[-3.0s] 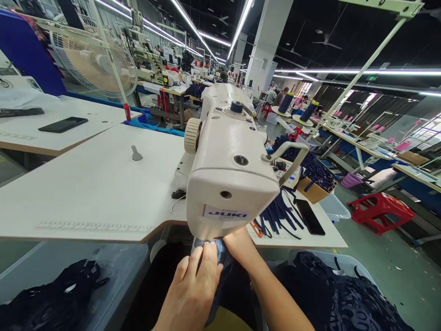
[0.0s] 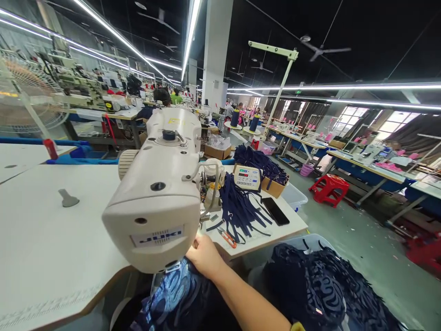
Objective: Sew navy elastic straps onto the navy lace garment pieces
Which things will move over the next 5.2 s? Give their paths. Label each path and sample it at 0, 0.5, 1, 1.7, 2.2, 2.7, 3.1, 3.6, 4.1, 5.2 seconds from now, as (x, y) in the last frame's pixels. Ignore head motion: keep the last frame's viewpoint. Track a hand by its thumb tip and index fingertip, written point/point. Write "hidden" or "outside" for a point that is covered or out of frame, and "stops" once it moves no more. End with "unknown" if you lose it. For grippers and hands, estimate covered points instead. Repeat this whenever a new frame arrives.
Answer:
navy lace garment: (178, 296) (187, 309) (184, 328) outside outside outside outside outside outside (186, 319)
navy elastic strap with slider: hidden (208, 258) (198, 278) (175, 322) (178, 324) (178, 324) (185, 315) (200, 308) (205, 312) (189, 265)
right hand: (179, 245)/(178, 248) (255, 208)/(253, 212) (195, 296)/(191, 293) outside (181, 322)/(175, 329) (186, 303)/(180, 313) (192, 300)/(191, 295) (190, 318)/(188, 319) (193, 317)/(188, 326) (180, 281)/(185, 269)

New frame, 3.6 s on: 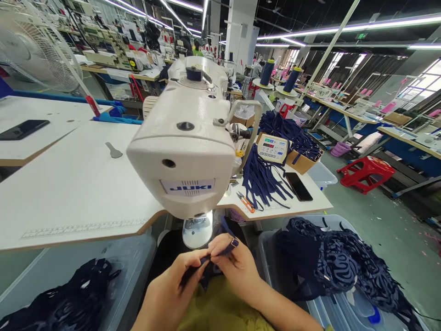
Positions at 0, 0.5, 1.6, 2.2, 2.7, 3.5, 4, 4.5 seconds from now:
navy lace garment: (207, 276) (209, 277) (210, 256) (216, 253) (216, 258) (210, 271) (209, 270) (214, 256)
navy elastic strap with slider: (222, 252) (227, 256) (211, 217) (203, 223) (213, 220) (221, 245) (213, 232) (211, 219)
left hand: (203, 268)/(200, 265) (205, 273)/(210, 255) (198, 261)/(206, 240) (199, 252)/(206, 233) (198, 253)/(205, 240) (195, 256)/(201, 247) (194, 255)/(195, 244) (189, 255)/(206, 242)
right hand: (213, 257)/(212, 257) (217, 258)/(213, 262) (204, 228)/(208, 220) (211, 212)/(213, 214) (208, 234)/(216, 239) (207, 253)/(205, 253) (204, 243)/(206, 241) (208, 223)/(210, 219)

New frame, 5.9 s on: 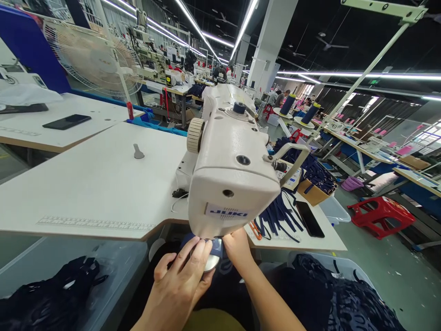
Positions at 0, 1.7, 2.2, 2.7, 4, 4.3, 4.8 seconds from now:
navy lace garment: (224, 276) (223, 315) (220, 280) (216, 291) (217, 274) stops
left hand: (209, 262)/(215, 245) outside/(198, 308) unknown
right hand: (221, 224)/(218, 224) (231, 282)/(217, 299) (220, 265)/(222, 268) (214, 275)/(213, 273) (223, 229)/(220, 227) stops

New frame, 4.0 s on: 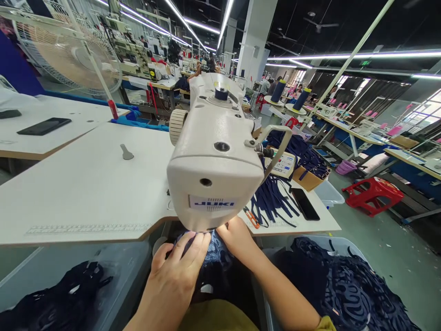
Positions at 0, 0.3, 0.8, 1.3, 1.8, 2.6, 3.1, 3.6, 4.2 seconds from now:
left hand: (191, 258)/(209, 239) (196, 256)/(210, 237) (195, 258)/(211, 238) (193, 258)/(210, 238) (190, 258)/(207, 239) (192, 267)/(213, 247) (204, 263)/(213, 242) (206, 261)/(213, 240) (197, 262)/(207, 240)
right hand: (220, 221)/(216, 220) (220, 220)/(216, 222) (219, 222)/(216, 223) (218, 221)/(215, 223) (216, 221)/(214, 224) (218, 231)/(219, 229) (219, 223)/(215, 218) stops

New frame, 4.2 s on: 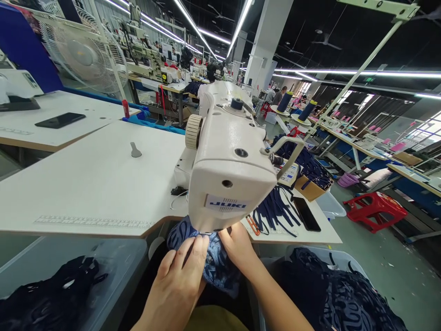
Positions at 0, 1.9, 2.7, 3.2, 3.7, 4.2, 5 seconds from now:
navy lace garment: (218, 263) (209, 269) (201, 277) (204, 274) (210, 275) (213, 274) (215, 274)
navy elastic strap with slider: hidden hidden (242, 223) (238, 223) (218, 235) hidden hidden
left hand: (200, 262)/(210, 241) (205, 265)/(206, 243) (201, 267)/(212, 251) (204, 262)/(215, 249) (206, 259)/(223, 246) (212, 253)/(220, 240) (210, 251)/(218, 237)
right hand: (223, 226)/(219, 223) (259, 195)/(258, 198) (219, 239)/(219, 227) (217, 239)/(220, 226) (221, 227)/(223, 217) (217, 218)/(213, 218) (216, 217)/(212, 214)

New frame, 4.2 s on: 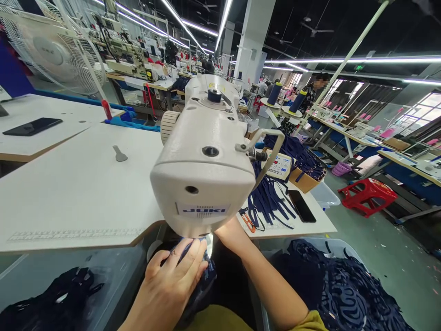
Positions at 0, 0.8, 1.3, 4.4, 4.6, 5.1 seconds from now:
navy lace garment: (203, 280) (206, 281) (202, 287) (198, 306) (193, 285) (188, 270)
left hand: (202, 259)/(210, 244) (201, 256)/(209, 241) (199, 259)/(204, 242) (192, 278)/(194, 288) (187, 273)/(183, 260) (179, 288)/(188, 281)
right hand: (208, 220)/(204, 221) (207, 219)/(203, 216) (203, 220)/(198, 218) (204, 270)/(198, 269) (200, 251)/(197, 253) (203, 248)/(200, 256)

